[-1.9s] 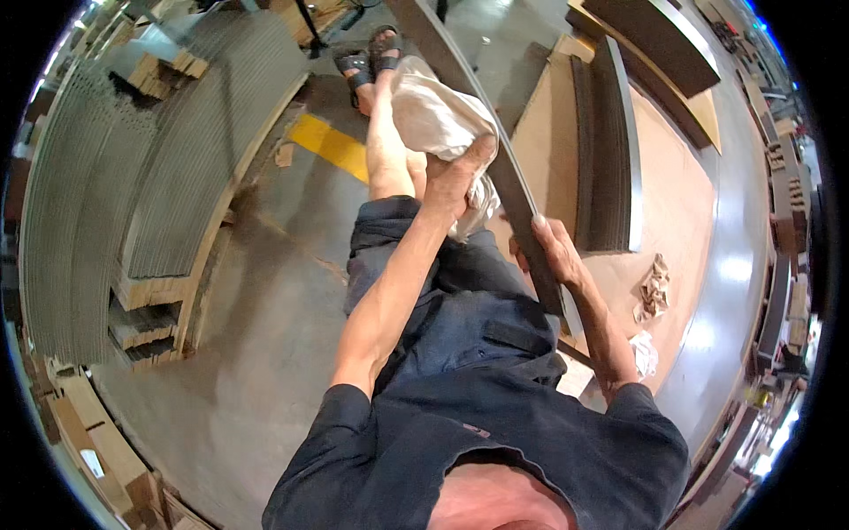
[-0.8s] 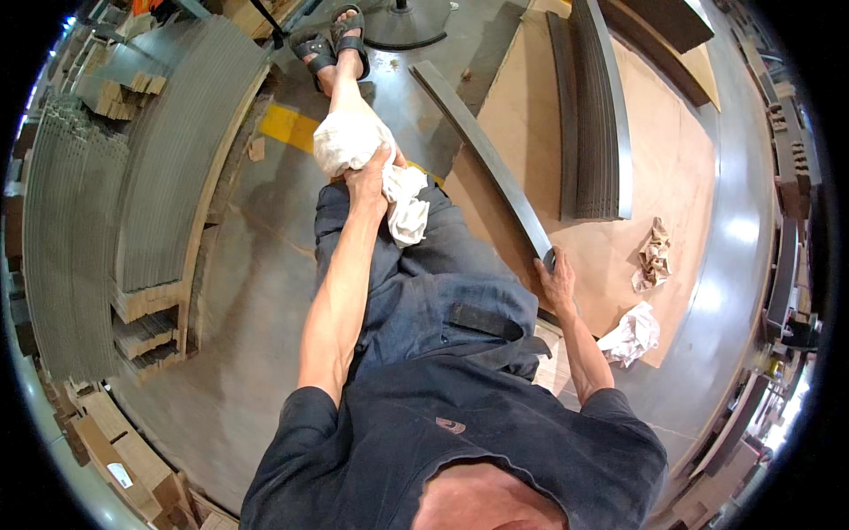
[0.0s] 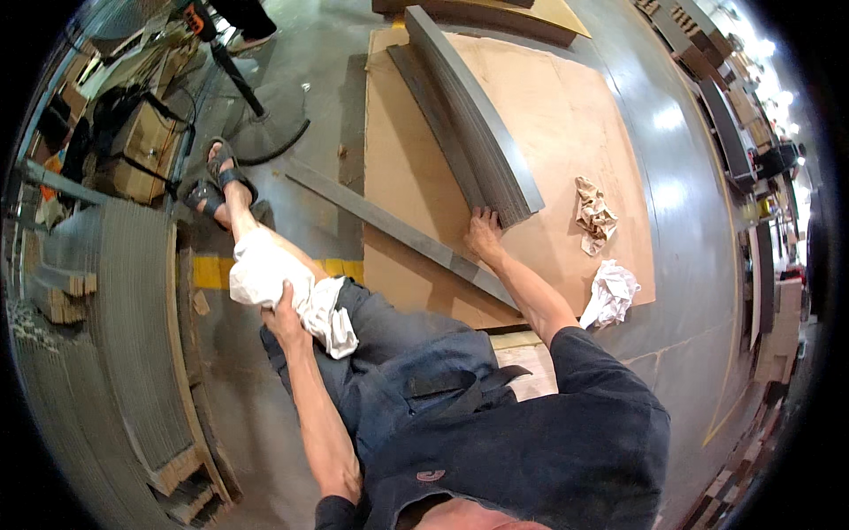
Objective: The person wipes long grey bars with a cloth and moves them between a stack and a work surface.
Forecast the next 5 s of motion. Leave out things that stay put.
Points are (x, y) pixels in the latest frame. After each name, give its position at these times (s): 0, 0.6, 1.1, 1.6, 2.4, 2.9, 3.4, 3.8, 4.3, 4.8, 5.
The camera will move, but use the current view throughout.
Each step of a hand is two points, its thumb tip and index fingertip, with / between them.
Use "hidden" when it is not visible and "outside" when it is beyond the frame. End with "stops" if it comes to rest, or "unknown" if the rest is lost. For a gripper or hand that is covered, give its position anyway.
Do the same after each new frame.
white wiping cloth: (285, 281) (300, 294) (296, 298) (323, 255) (147, 322) (297, 228) (347, 209) (318, 251) (320, 272) stops
long grey bar: (440, 130) (429, 131) (431, 135) (275, 205) (281, 299) (220, 211) (401, 66) (385, 177) (381, 214) stops
left hand: (287, 283)/(280, 275) (279, 292)/(272, 283) (279, 293)/(274, 281) (322, 252)/(303, 241) (130, 311)/(135, 299) (319, 222)/(298, 215) (407, 213)/(375, 193) (313, 246)/(292, 254) (311, 261)/(287, 269) (317, 264)/(298, 271) (315, 266)/(298, 267)
right hand: (464, 229)/(477, 211) (452, 204)/(465, 185) (449, 188)/(466, 179) (402, 282)/(402, 248) (474, 305)/(451, 278) (397, 257)/(381, 212) (387, 82)/(370, 50) unknown

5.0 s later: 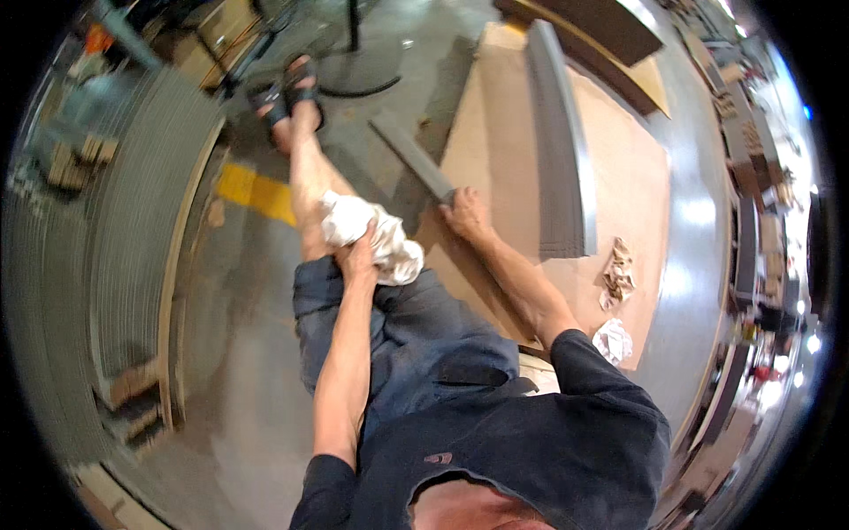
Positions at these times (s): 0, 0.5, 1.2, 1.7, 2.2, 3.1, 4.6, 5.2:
white wiping cloth: (371, 235) (369, 230) (362, 228) (413, 233) (285, 201) (193, 222) (397, 223) (385, 235)
long grey bar: (452, 199) (461, 216) stops
long grey bar: (573, 126) (573, 126) (574, 123) (515, 125) (363, 232) (334, 257) (625, 182) (454, 187)
left hand: (373, 220)/(349, 213) (369, 218)/(343, 209) (367, 217)/(339, 206) (428, 221)/(418, 207) (281, 173)/(284, 169) (187, 201)/(208, 164) (416, 216)/(400, 205) (400, 224)/(384, 215)
right hand: (443, 208)/(459, 195) (549, 172)/(570, 158) (566, 184)/(580, 185) (541, 232)/(561, 211) (507, 304)/(507, 270) (516, 335)/(483, 332) (636, 105)/(601, 102) (449, 196)/(458, 166)

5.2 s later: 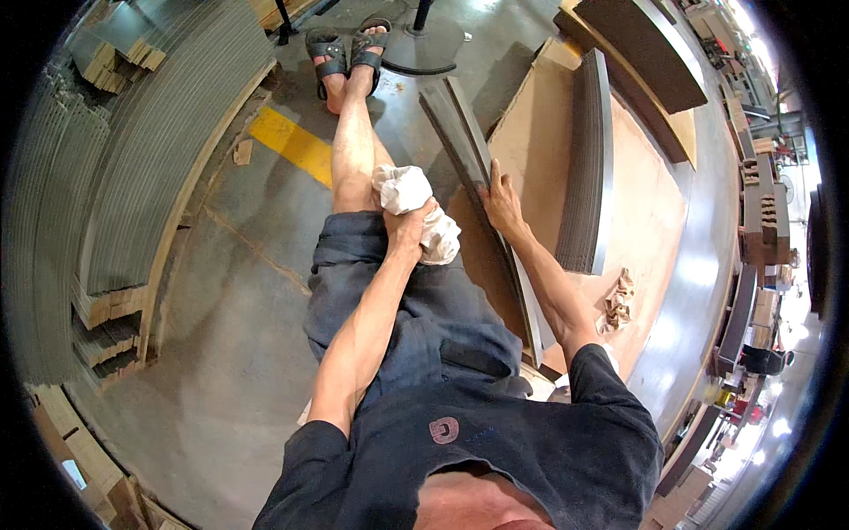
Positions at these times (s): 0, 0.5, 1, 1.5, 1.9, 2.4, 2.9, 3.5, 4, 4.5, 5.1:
white wiping cloth: (418, 208) (418, 212) (415, 210) (417, 213) (415, 212) (461, 214) (281, 127) (458, 191) (499, 179) (450, 205) (434, 195)
long grey bar: (494, 179) (484, 180) (499, 213) stops
long grey bar: (606, 152) (606, 152) (606, 152) (606, 152) (610, 159) (531, 148) (410, 217) (380, 91) (686, 63) (759, 202) (493, 251)
left hand: (436, 201)/(420, 189) (432, 204)/(419, 197) (430, 198)/(419, 191) (420, 203)/(397, 190) (419, 199)/(400, 189) (467, 204)/(459, 192) (282, 100)/(280, 94) (474, 170)/(446, 156) (558, 200)/(541, 166) (467, 207)/(461, 202) (460, 172)/(437, 155)
right hand: (482, 188)/(497, 162) (469, 184)/(482, 153) (487, 179)/(499, 152) (590, 198)/(611, 195) (591, 200)/(605, 203) (531, 262)/(549, 244) (525, 316)/(534, 285) (502, 248)/(513, 217) (573, 141)/(596, 98) (799, 196)/(784, 137) (507, 228)/(484, 249)

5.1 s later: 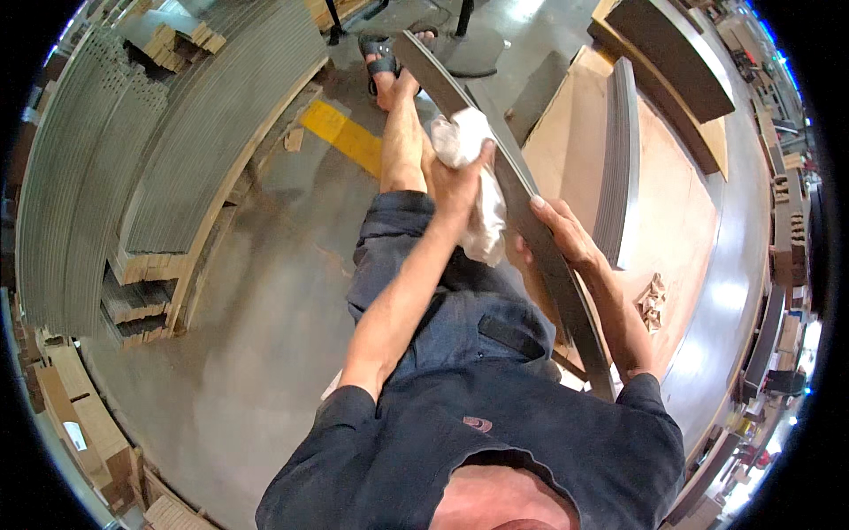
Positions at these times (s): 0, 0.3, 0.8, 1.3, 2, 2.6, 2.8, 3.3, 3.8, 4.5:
white wiping cloth: (471, 172) (410, 167) (424, 190) (427, 191) (433, 173) (411, 183) (357, 190) (318, 202) (291, 193) (280, 225)
long grey bar: (534, 203) (534, 203) (534, 203) (534, 203) (521, 200) (523, 188) (531, 187) (466, 84) (128, 214) (121, 240)
long grey bar: (524, 205) (538, 204) (539, 192) (533, 188) (530, 195) (532, 181) (540, 178) (489, 61) (131, 190) (118, 231)
left hand: (495, 149)/(474, 136) (395, 135)/(386, 136) (413, 156)/(398, 152) (417, 159)/(403, 155) (437, 145)/(419, 134) (436, 146)/(420, 123) (374, 155)/(358, 134) (350, 181)/(336, 169) (312, 167)/(304, 158) (302, 187)/(285, 168)
right hand: (538, 195)/(517, 220) (549, 244)/(550, 221) (534, 200)/(549, 179) (519, 190)/(535, 169) (526, 227)/(547, 200) (533, 227)/(546, 208) (544, 232)/(555, 212) (534, 139)/(533, 105) (163, 173)/(138, 161) (136, 219)/(123, 209)

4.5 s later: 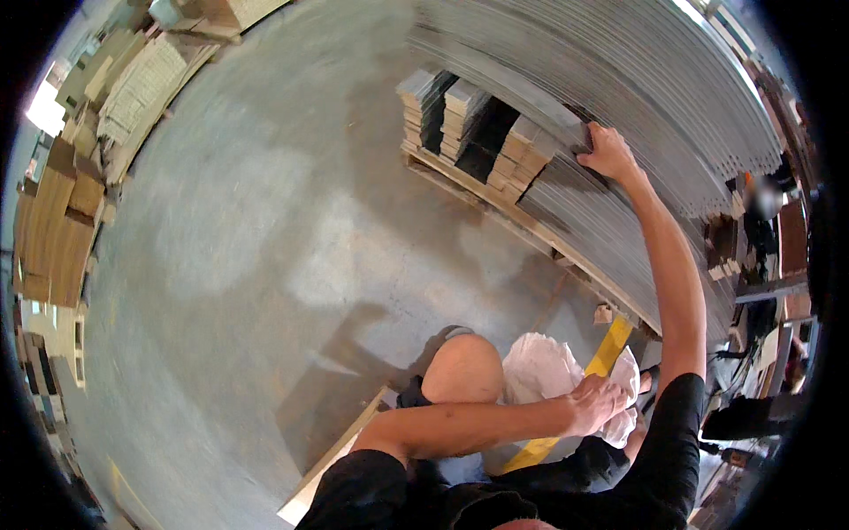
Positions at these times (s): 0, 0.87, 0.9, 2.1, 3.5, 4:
white wiping cloth: (564, 378) (550, 384) (551, 384) (583, 407) (575, 385) (567, 385)
long grey bar: hidden hidden hidden (520, 487) (602, 161) (573, 119)
long grey bar: hidden hidden hidden (530, 496) (609, 145) (579, 101)
long grey bar: (568, 122) (585, 125) (585, 125) hidden hidden hidden
left hand: (597, 417)/(614, 399) (581, 420)/(594, 413) (581, 421)/(592, 415) (578, 419)/(589, 405) (601, 420)/(615, 407) (599, 418)/(616, 405)
right hand: (579, 157)/(589, 134) (579, 202)/(584, 180) (588, 225)/(591, 200) (493, 508)/(505, 512) (631, 203)/(646, 174) (590, 137)/(600, 114)

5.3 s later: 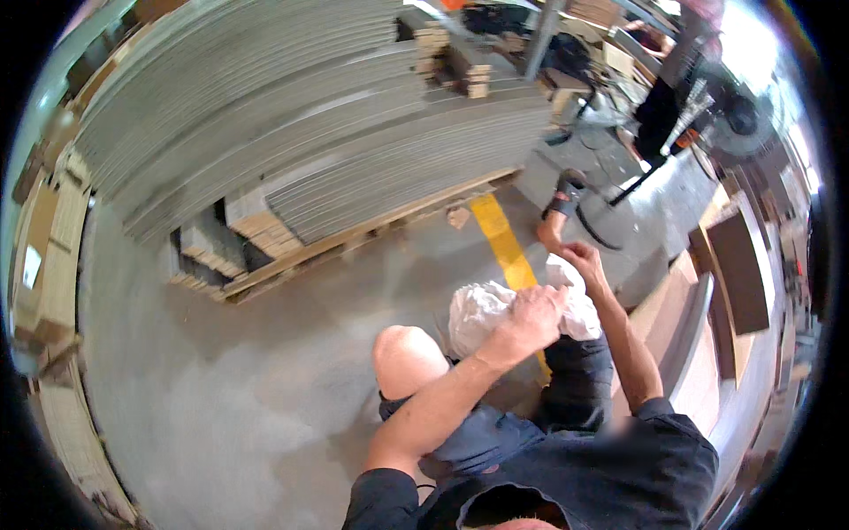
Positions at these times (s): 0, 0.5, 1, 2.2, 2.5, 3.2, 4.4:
white wiping cloth: (517, 311) (570, 294) (600, 314) (609, 370) (566, 238) (634, 338) (579, 353)
long grey bar: (696, 331) (696, 331) (696, 331) (644, 331) (604, 345) (655, 303) (735, 350)
left hand: (553, 314)/(557, 298) (575, 306)/(576, 281) (616, 289)/(608, 280) (632, 337)/(625, 328) (598, 214)/(592, 212) (654, 333)/(651, 320) (593, 350)/(579, 337)
right hand: (559, 254)/(555, 251) (609, 381)/(611, 374) (659, 386)/(673, 386) (612, 439)/(630, 425) (605, 463)/(624, 443) (656, 383)/(659, 366) (739, 323)/(742, 327)

